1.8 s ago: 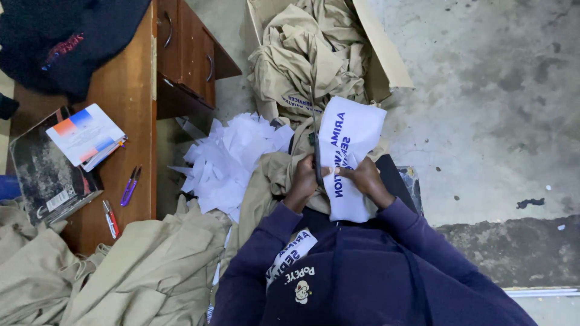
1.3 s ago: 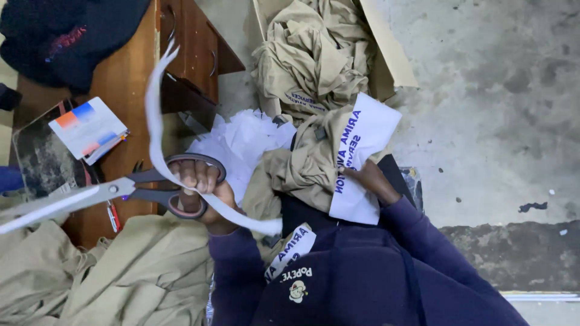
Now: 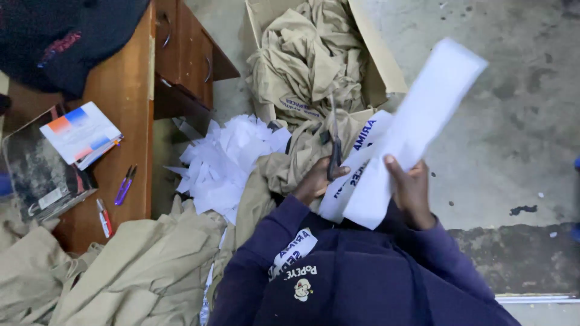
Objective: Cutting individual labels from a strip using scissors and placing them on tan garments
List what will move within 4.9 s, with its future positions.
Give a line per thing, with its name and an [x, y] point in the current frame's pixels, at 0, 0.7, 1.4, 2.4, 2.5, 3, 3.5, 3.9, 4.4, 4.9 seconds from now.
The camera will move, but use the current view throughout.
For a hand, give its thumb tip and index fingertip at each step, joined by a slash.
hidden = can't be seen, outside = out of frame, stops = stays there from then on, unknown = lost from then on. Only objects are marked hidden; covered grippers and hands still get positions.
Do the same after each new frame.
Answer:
large black-handled scissors: [335, 136] [210, 155] [331, 203] [309, 182] [299, 174] [324, 105] [329, 138] [281, 113] [279, 146] [304, 162]
tan garment with white lettered label: [326, 154] [321, 159] [327, 156] [320, 154] [323, 154] [337, 161] [338, 168] [339, 172] [348, 156] [360, 160]
wide white backing strip: [412, 131] [223, 145] [223, 145] [223, 145] [223, 145] hidden hidden hidden hidden hidden
small white backing scrap: hidden [333, 207] [350, 147] [326, 179] [314, 187] hidden hidden hidden hidden hidden
small white backing piece: hidden hidden hidden hidden hidden hidden hidden [315, 136] [302, 149] [334, 152]
left hand: [352, 170]/[351, 162] [216, 166]/[206, 166] [326, 228]/[319, 232] [313, 205]/[306, 208] [310, 200]/[303, 203] [335, 134]/[331, 137] [340, 148]/[335, 140] [313, 147]/[312, 137] [302, 160]/[290, 155] [331, 187]/[319, 175]
right hand: [387, 152]/[394, 157] [345, 197]/[335, 187] [355, 142]/[346, 144] [320, 180]/[316, 171] [315, 190]/[312, 189] [329, 165]/[322, 177] [315, 229]/[318, 224] [394, 171]/[400, 173] [346, 165]/[352, 158] [339, 160]/[342, 163]

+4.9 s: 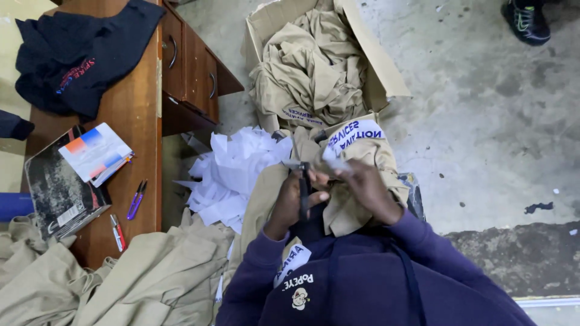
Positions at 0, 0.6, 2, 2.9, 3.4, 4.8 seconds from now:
large black-handled scissors: [304, 172] [343, 195] [338, 175] [324, 160] [236, 147] [244, 265]
tan garment with white lettered label: [358, 168] [345, 169] [349, 170] [345, 167] [349, 166] [273, 282]
small white backing piece: [333, 161] [382, 133] [348, 174] [349, 179] [311, 184] hidden
left hand: [332, 195]/[319, 184] [341, 218]/[331, 218] [340, 208]/[341, 216] [334, 179]/[334, 179] [243, 167]/[235, 166] [264, 269]/[254, 267]
right hand: [338, 169]/[342, 171] [389, 136]/[385, 140] [348, 194]/[347, 188] [351, 183]/[351, 186] [314, 165]/[308, 166] [285, 299]/[270, 311]

